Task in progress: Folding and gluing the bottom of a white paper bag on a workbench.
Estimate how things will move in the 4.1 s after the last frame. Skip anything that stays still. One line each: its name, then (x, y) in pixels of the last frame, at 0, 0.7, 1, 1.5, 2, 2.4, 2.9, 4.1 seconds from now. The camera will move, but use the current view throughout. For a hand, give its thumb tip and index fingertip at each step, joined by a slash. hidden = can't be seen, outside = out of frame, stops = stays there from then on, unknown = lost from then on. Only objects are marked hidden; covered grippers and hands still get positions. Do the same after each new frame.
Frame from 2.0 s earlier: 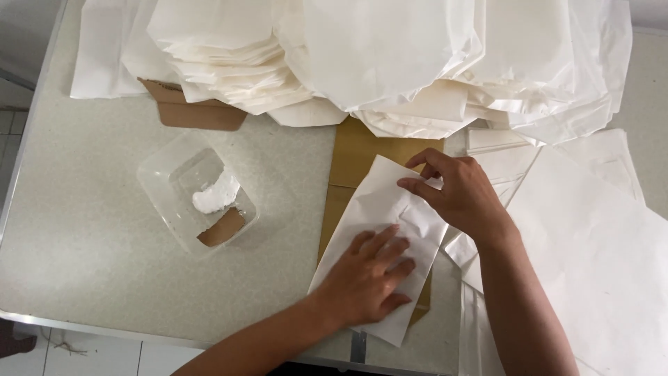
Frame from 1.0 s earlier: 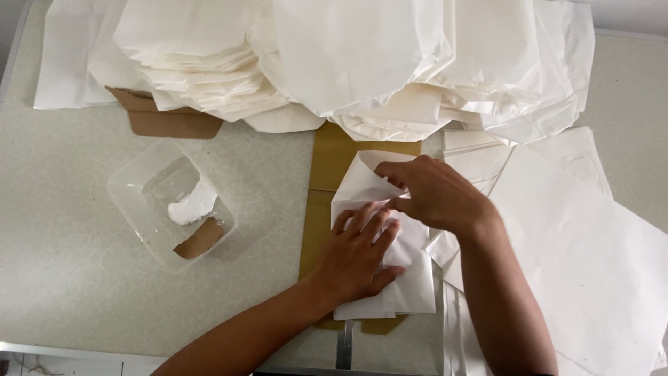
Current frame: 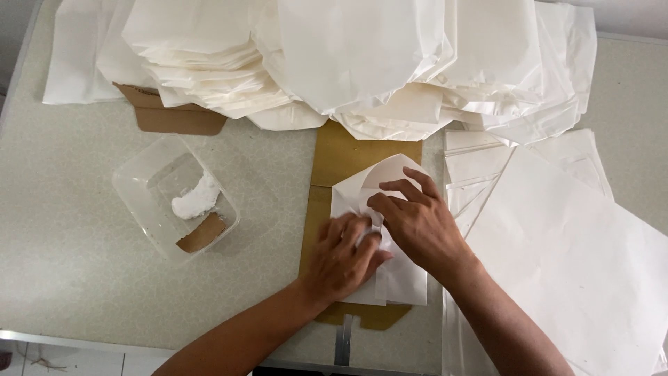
left hand: (391, 254)/(378, 237) (390, 237)/(387, 211) (388, 238)/(386, 215) (362, 222)/(362, 192) (381, 238)/(363, 200) (368, 225)/(368, 227) (369, 230)/(365, 232) (387, 234)/(393, 198)
right hand: (387, 211)/(378, 211) (392, 221)/(414, 153) (415, 204)/(410, 161) (403, 196)/(403, 167) (403, 192)/(405, 160) (401, 193)/(396, 164) (400, 193)/(395, 162) (407, 191)/(403, 164)

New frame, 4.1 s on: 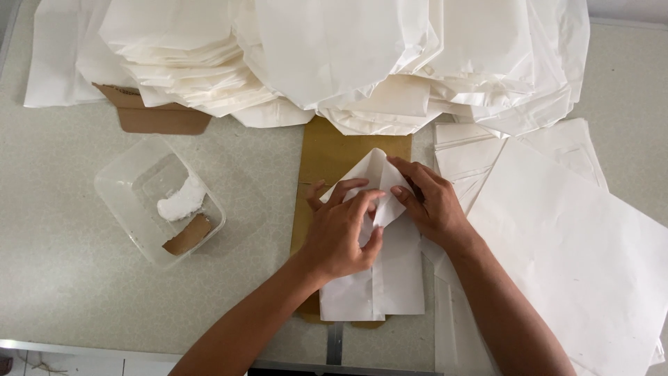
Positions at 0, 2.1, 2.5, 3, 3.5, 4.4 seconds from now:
white paper bag: (372, 238) (363, 234) (362, 235) (354, 237) (338, 225) (335, 208)
left hand: (377, 232)/(382, 195) (340, 216)/(368, 200) (344, 213)/(366, 204) (347, 203)/(352, 194) (338, 195)/(340, 197) (352, 197)/(346, 208)

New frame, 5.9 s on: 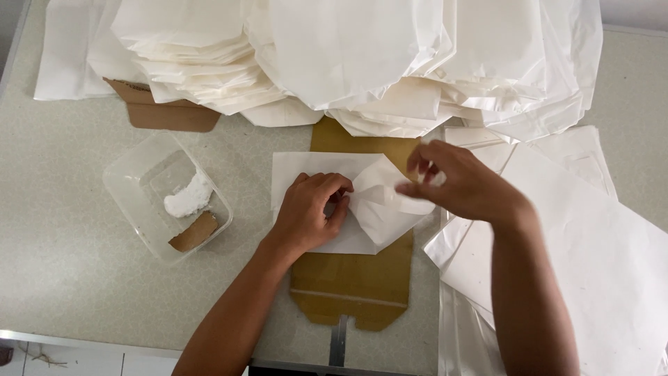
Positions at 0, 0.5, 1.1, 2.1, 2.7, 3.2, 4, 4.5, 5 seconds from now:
white paper bag: (349, 204) (348, 204) (349, 193) (345, 190) (345, 182) (344, 180) (348, 180) stops
left hand: (344, 198)/(352, 192) (343, 197)/(351, 192) (344, 191)/(352, 183) (348, 181)/(349, 175) (361, 213)/(335, 216) (371, 219)/(343, 222) (371, 227)/(347, 221) (367, 228)/(350, 217) (332, 185)/(338, 165)
right hand: (400, 191)/(410, 175) (414, 215)/(400, 173) (424, 201)/(425, 192) (374, 226)/(368, 185) (377, 211)/(371, 185) (376, 207)/(373, 192) (386, 204)/(398, 200) (378, 210)/(381, 196) (368, 218)/(363, 201)

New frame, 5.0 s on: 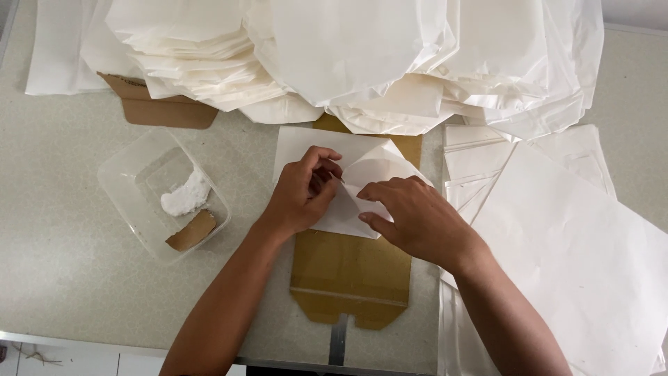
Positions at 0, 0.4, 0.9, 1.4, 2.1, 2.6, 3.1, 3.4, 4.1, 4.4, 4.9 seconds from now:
white paper bag: (349, 183) (350, 182) (344, 224) (360, 224) (360, 227) (348, 215) (348, 215) (356, 209) (360, 197) stops
left hand: (333, 183)/(339, 163) (347, 195)/(349, 182) (361, 223)/(353, 191) (369, 221)/(365, 189) (379, 215)/(368, 189) (377, 210)/(379, 173) (377, 213)/(390, 165) (385, 214)/(379, 192) (350, 194)/(357, 175) (360, 195)/(363, 195) (363, 196)/(363, 192)
right hand: (369, 217)/(363, 200) (396, 172)/(396, 149) (404, 206)/(400, 189) (410, 170)/(402, 166) (400, 166)/(392, 158) (402, 164)/(400, 146) (402, 165)/(402, 166) (419, 159)/(424, 164) (369, 240)/(372, 206) (388, 199)/(387, 175) (430, 191)/(436, 168)

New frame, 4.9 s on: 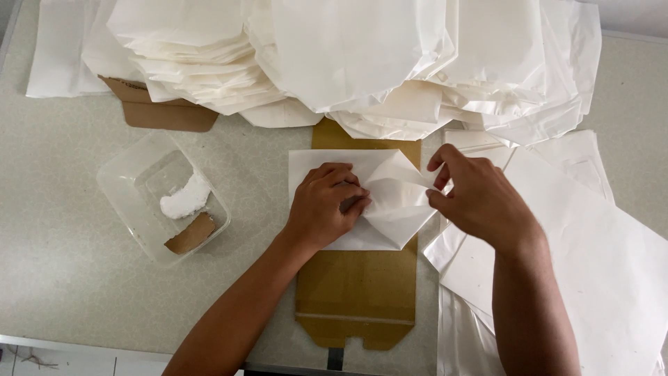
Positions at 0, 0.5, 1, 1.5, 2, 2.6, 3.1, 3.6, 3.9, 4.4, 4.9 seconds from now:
left hand: (363, 200)/(363, 196) (363, 201)/(359, 193) (361, 199)/(363, 191) (370, 198)/(366, 183) (362, 193)/(371, 178) (363, 202)/(372, 177) (349, 203)/(370, 182) (351, 204)/(375, 184) (353, 202)/(374, 187) (357, 203)/(373, 198) (359, 208)/(371, 201)
right hand: (429, 196)/(436, 172) (437, 200)/(427, 176) (442, 194)/(441, 177) (433, 198)/(434, 179) (418, 207)/(420, 190) (405, 208)/(413, 189) (420, 208)/(420, 183) (415, 195)/(410, 169) (420, 195)/(408, 174) (420, 224)/(416, 207) (426, 219)/(432, 216)

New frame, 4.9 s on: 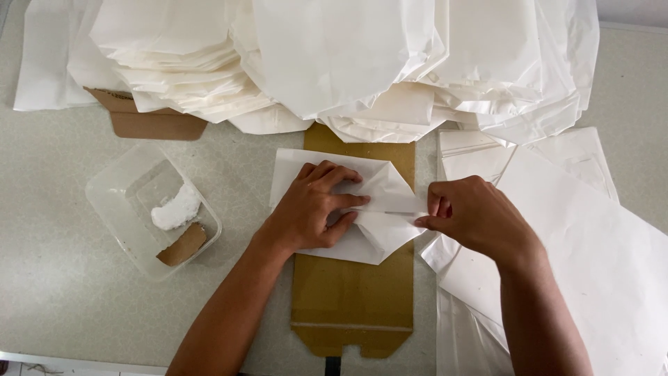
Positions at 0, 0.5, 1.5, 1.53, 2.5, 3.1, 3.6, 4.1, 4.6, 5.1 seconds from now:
white paper bag: (347, 206) (344, 206) (345, 206) (345, 206) (344, 206) (368, 229) (375, 226) (378, 239) (378, 241) (370, 255)
left hand: (353, 213)/(365, 205) (349, 212)/(367, 203) (360, 220)/(369, 207) (359, 220)/(369, 206) (361, 228)/(360, 203) (356, 208)/(341, 212) (340, 202)/(347, 183) (348, 213)/(338, 213) (356, 207)/(368, 164) (364, 225)/(370, 198)
right hand: (422, 223)/(428, 219) (392, 229)/(382, 212) (401, 228)/(387, 207) (401, 228)/(387, 207) (400, 225)/(387, 205) (420, 216)/(410, 187) (421, 191)/(416, 178) (408, 211)/(402, 200) (391, 221)/(382, 184) (396, 189)/(390, 168)

